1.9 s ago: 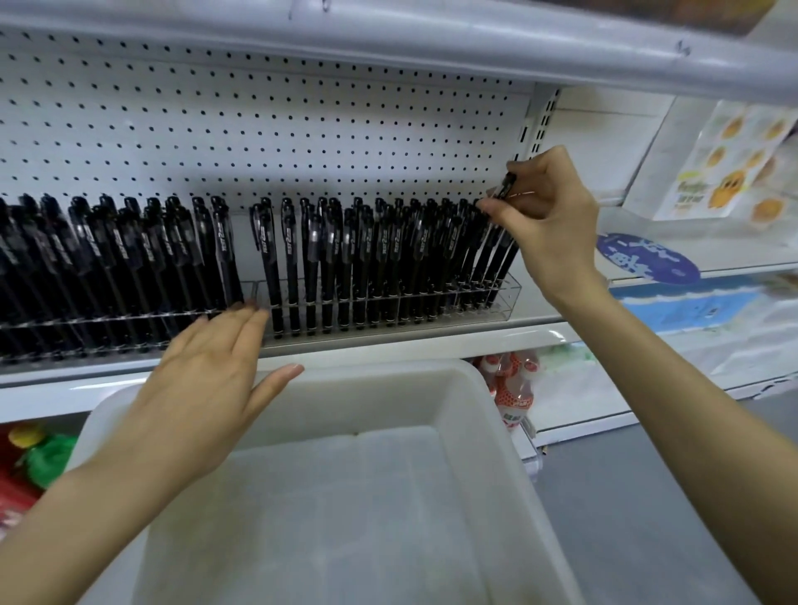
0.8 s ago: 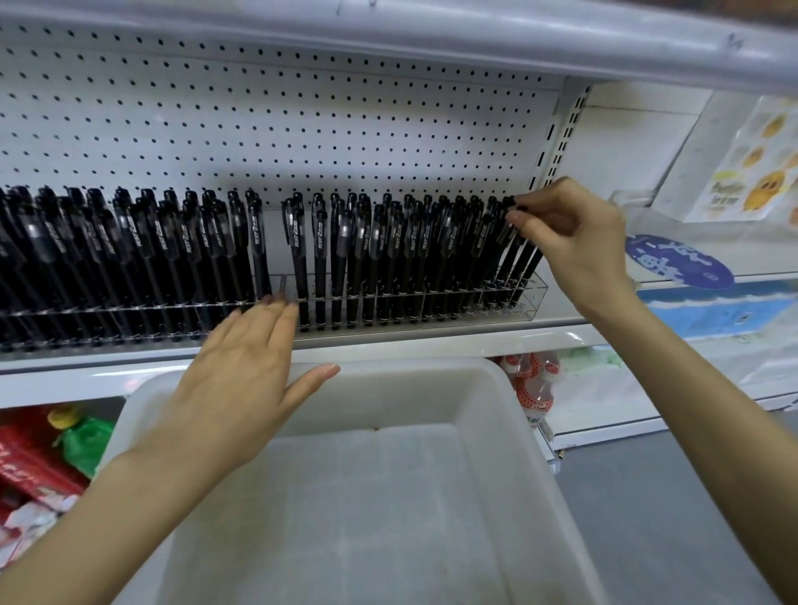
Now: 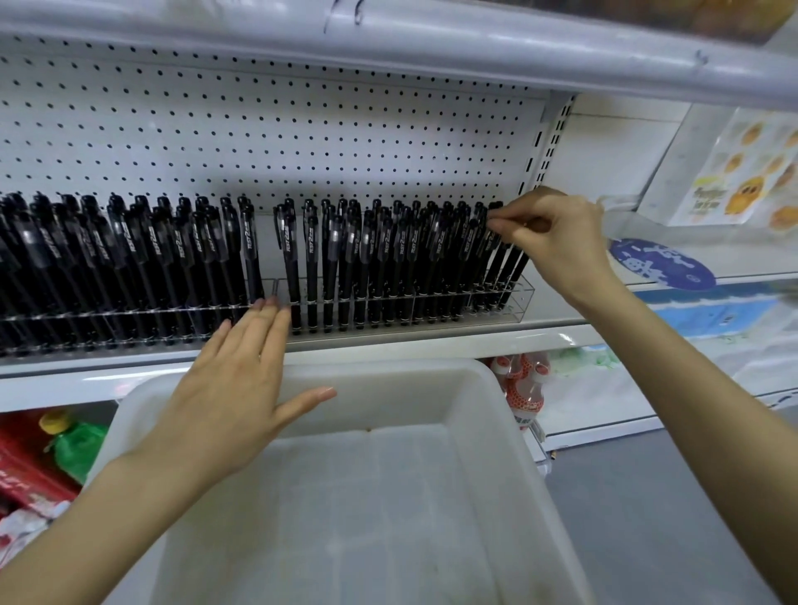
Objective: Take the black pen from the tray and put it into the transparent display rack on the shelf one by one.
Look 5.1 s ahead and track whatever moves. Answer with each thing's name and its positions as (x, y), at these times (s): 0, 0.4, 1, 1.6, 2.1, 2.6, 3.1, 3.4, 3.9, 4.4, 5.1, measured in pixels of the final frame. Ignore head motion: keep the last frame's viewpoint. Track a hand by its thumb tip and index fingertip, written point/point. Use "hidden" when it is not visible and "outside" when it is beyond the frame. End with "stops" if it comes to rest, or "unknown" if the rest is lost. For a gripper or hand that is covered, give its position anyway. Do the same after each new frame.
black pen: hidden outside outside (400, 399) (565, 221) (524, 239) (498, 260) (493, 260) hidden hidden hidden
left hand: (333, 383)/(277, 321) (331, 408)/(303, 318) (319, 422)/(301, 339) (308, 363)/(288, 293) (468, 363)/(440, 311) (455, 358)/(425, 318) (450, 358)/(423, 317) (450, 359)/(422, 321) (409, 386)/(389, 313) (333, 424)/(306, 345) (336, 425)/(307, 344)
right hand: (491, 220)/(489, 208) (467, 267)/(462, 257) outside/(313, 589) (409, 352)/(421, 304) (569, 203)/(624, 183) (516, 218)/(543, 201) (494, 234)/(507, 219) (498, 229)/(502, 213) (485, 269)/(484, 254) outside outside

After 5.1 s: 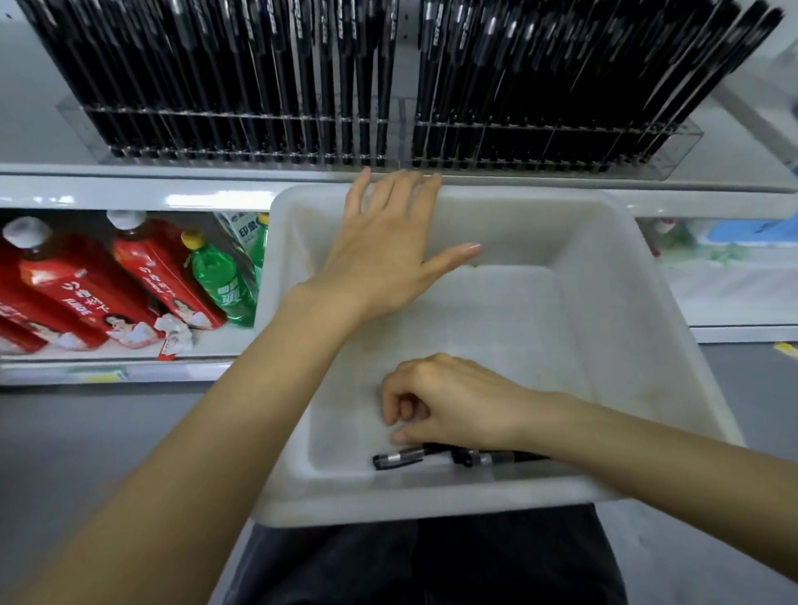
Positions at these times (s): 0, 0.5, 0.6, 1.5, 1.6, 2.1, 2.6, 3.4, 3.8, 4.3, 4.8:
black pen: (436, 449) (415, 459) (414, 453) (449, 345) (486, 333) (792, 62) (744, 56) (703, 77) (717, 82) hidden hidden
black pen: (501, 453) (501, 453) (501, 453) (501, 453) (501, 453) (501, 453) (501, 453) (501, 453) (501, 453) (501, 453) (522, 457)
left hand: (476, 242)/(438, 169) (479, 241)/(441, 168) (478, 242)/(440, 170) (479, 217)/(442, 170) (481, 200)/(443, 165) (613, 167)/(575, 121) (574, 186)/(534, 157) (569, 191)/(527, 163) (598, 180)/(553, 143) (450, 216)/(418, 166) (431, 224)/(401, 172)
right hand: (392, 435)/(390, 420) (391, 458)/(397, 442) (388, 451)/(394, 437) (436, 342)/(441, 328) (449, 308)/(449, 291) outside (782, 9)/outside (731, 32)/(728, 6) (782, 9)/outside (493, 415)/(487, 401) (470, 450)/(486, 456)

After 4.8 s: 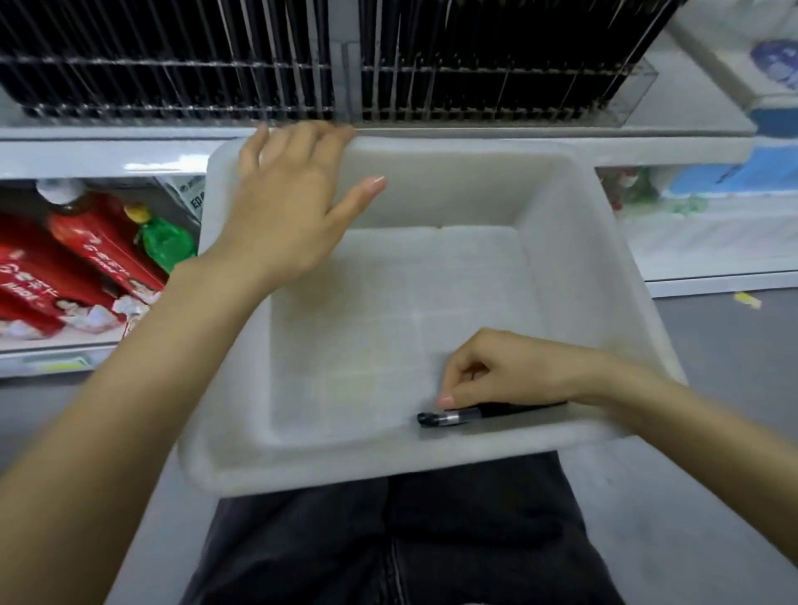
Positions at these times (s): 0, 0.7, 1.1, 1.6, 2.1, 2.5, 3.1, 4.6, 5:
black pen: (486, 409) (459, 372) (500, 266) (749, 4) outside (663, 17) (657, 21) hidden hidden
left hand: (378, 175)/(346, 122) (379, 173)/(347, 124) (445, 159)/(413, 104) (587, 124)/(539, 94) (550, 139)/(517, 102) (544, 143)/(513, 103) (548, 140)/(515, 99) (417, 196)/(389, 127) (420, 203)/(393, 132)
right hand: (431, 404)/(448, 409) (436, 382)/(442, 372) (495, 238)/(504, 195) outside outside outside outside (439, 402)/(443, 401) (442, 411)/(443, 416)

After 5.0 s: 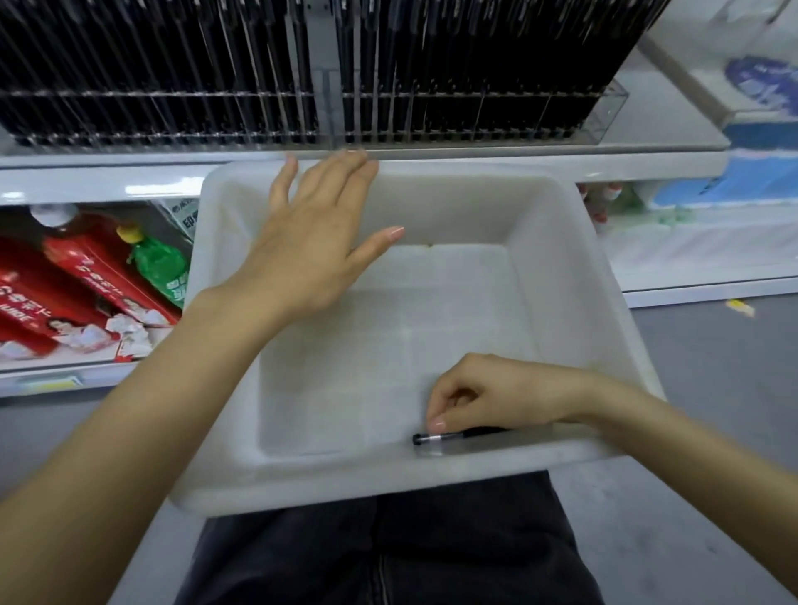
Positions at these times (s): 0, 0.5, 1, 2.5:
black pen: (476, 432) (469, 432) (511, 225) (654, 31)
left hand: (397, 224)/(372, 155) (401, 222)/(371, 146) (494, 166)/(488, 72) (516, 153)/(482, 129)
right hand: (425, 427)/(427, 432) (431, 439)/(430, 431) (520, 203)/(542, 177) outside

